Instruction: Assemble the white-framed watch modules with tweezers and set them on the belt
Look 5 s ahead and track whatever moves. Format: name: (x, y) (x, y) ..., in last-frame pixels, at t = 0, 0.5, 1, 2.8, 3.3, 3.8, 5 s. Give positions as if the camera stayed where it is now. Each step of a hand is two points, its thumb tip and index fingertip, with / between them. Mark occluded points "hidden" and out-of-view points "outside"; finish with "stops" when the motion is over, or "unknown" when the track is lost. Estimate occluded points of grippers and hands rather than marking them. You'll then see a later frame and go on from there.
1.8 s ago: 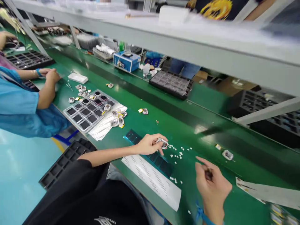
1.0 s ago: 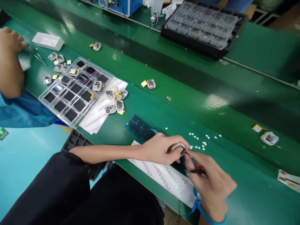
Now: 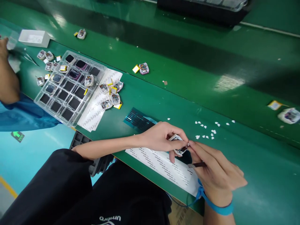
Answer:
metal tweezers: (200, 165) (203, 160) (193, 163) hidden hidden hidden (240, 199)
white-framed watch module with yellow battery: (179, 144) (179, 142) (179, 141) (180, 140) (179, 159) (182, 171) (178, 165)
left hand: (188, 145)/(185, 149) (183, 142)/(193, 138) (180, 144)/(182, 138) (188, 143)/(185, 143) (182, 162)/(181, 161) (182, 175)/(186, 172) (175, 168)/(180, 172)
right hand: (190, 147)/(189, 140) (200, 144)/(199, 132) (193, 150)/(184, 140) unknown

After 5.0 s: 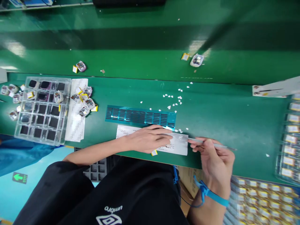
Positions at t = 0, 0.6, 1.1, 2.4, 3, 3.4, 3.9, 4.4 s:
metal tweezers: (211, 144) (202, 132) (199, 130) (192, 140) (199, 131) (200, 130) (195, 133) (208, 112)
white-framed watch module with yellow battery: (164, 139) (162, 127) (163, 129) (161, 129) (164, 129) (165, 129) (165, 132) (148, 103)
left hand: (162, 143)/(168, 144) (163, 136)/(172, 121) (162, 138)/(172, 122) (161, 132)/(170, 125) (162, 129)/(164, 128) (162, 130)/(167, 129) (163, 131)/(167, 130) (148, 106)/(154, 107)
right hand: (204, 140)/(195, 142) (187, 124)/(178, 129) (183, 123)/(175, 128) (178, 132)/(171, 131) (189, 128)/(181, 127) (191, 128)/(183, 128) (186, 128)/(181, 128) (193, 103)/(193, 98)

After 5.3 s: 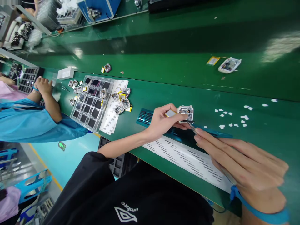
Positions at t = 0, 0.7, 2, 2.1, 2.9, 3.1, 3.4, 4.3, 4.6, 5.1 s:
metal tweezers: (206, 141) (203, 141) (227, 149) (227, 149) (244, 144) (284, 152) (232, 145) (220, 153) (234, 147) (227, 146)
white-framed watch module with yellow battery: (186, 114) (188, 113) (183, 102) (179, 99) (159, 64) stops
white-framed watch module with yellow battery: (229, 65) (229, 65) (229, 65) (229, 65) (196, 67) (221, 98) (229, 140) (191, 125) (193, 131) (197, 128)
left hand: (196, 111)/(177, 116) (195, 114)/(188, 108) (187, 111)/(182, 96) (180, 104)/(176, 90) (195, 69)/(195, 64) (216, 85)/(196, 87) (222, 127)/(217, 122) (195, 121)/(198, 125) (199, 129)/(205, 131) (202, 129)/(200, 129)
right hand: (205, 145)/(193, 137) (203, 141)/(198, 133) (213, 138)/(215, 133) (213, 136)/(219, 133) (233, 138)/(236, 130) (266, 143)/(248, 129) (215, 130)/(215, 123) (203, 137)/(201, 128) (205, 134)/(204, 131) (215, 133)/(207, 124)

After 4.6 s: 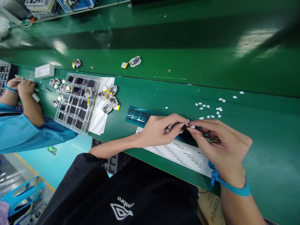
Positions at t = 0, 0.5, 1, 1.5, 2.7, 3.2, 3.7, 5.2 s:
metal tweezers: (210, 137) (204, 138) (202, 139) (197, 137) (227, 137) (216, 136) hidden (284, 187)
white-framed watch module with yellow battery: (174, 127) (178, 124) (178, 125) (178, 123) (183, 129) (193, 134) (191, 156) (196, 158)
left hand: (182, 123)/(186, 125) (184, 123)/(182, 123) (184, 124)/(182, 123) (182, 121)/(183, 121) (185, 129)/(178, 126) (192, 139)/(190, 129) (188, 158)/(189, 158) (196, 158)/(201, 156)
right hand: (187, 128)/(185, 125) (195, 126)/(188, 119) (193, 126)/(186, 121) (193, 127)/(185, 119) (195, 125)/(188, 120) (196, 124)/(188, 130) unknown

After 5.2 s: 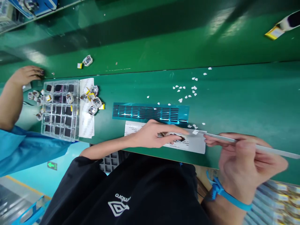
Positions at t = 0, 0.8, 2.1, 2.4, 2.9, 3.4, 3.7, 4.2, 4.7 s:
metal tweezers: (248, 144) (222, 136) hidden (219, 133) (219, 132) (234, 112) (222, 109) (190, 128) (172, 130)
white-framed watch module with yellow battery: (173, 137) (177, 130) (177, 131) (176, 134) (174, 131) (183, 139) (163, 105) (152, 99) (151, 102)
left hand: (180, 138)/(185, 136) (178, 137)/(185, 121) (175, 131)/(184, 128) (177, 132)/(177, 132) (172, 130)/(174, 129) (175, 134)/(182, 137) (161, 105)/(163, 109) (158, 100)/(150, 103) (155, 102)/(144, 107)
right hand: (235, 139)/(219, 141) (204, 128)/(192, 133) unknown

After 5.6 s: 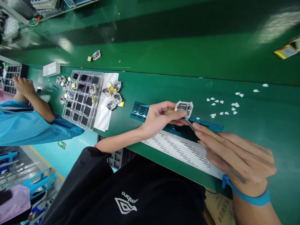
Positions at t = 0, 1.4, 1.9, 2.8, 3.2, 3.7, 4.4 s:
metal tweezers: (216, 152) (238, 151) (239, 149) (241, 153) (243, 152) (247, 153) (280, 162)
white-framed watch module with yellow battery: (183, 110) (186, 113) (188, 115) (192, 116) (200, 116) (175, 66) (155, 60)
left hand: (193, 112)/(180, 113) (194, 116)/(185, 115) (193, 116)/(185, 117) (192, 115)/(192, 116) (192, 114)/(189, 114) (160, 72)/(161, 66) (278, 35)/(268, 30)
right hand: (199, 135)/(200, 132) (208, 135)/(208, 126) (210, 135)/(203, 128) (211, 135)/(212, 131) (218, 134)/(226, 130) (219, 134)/(256, 142) (246, 137)/outside

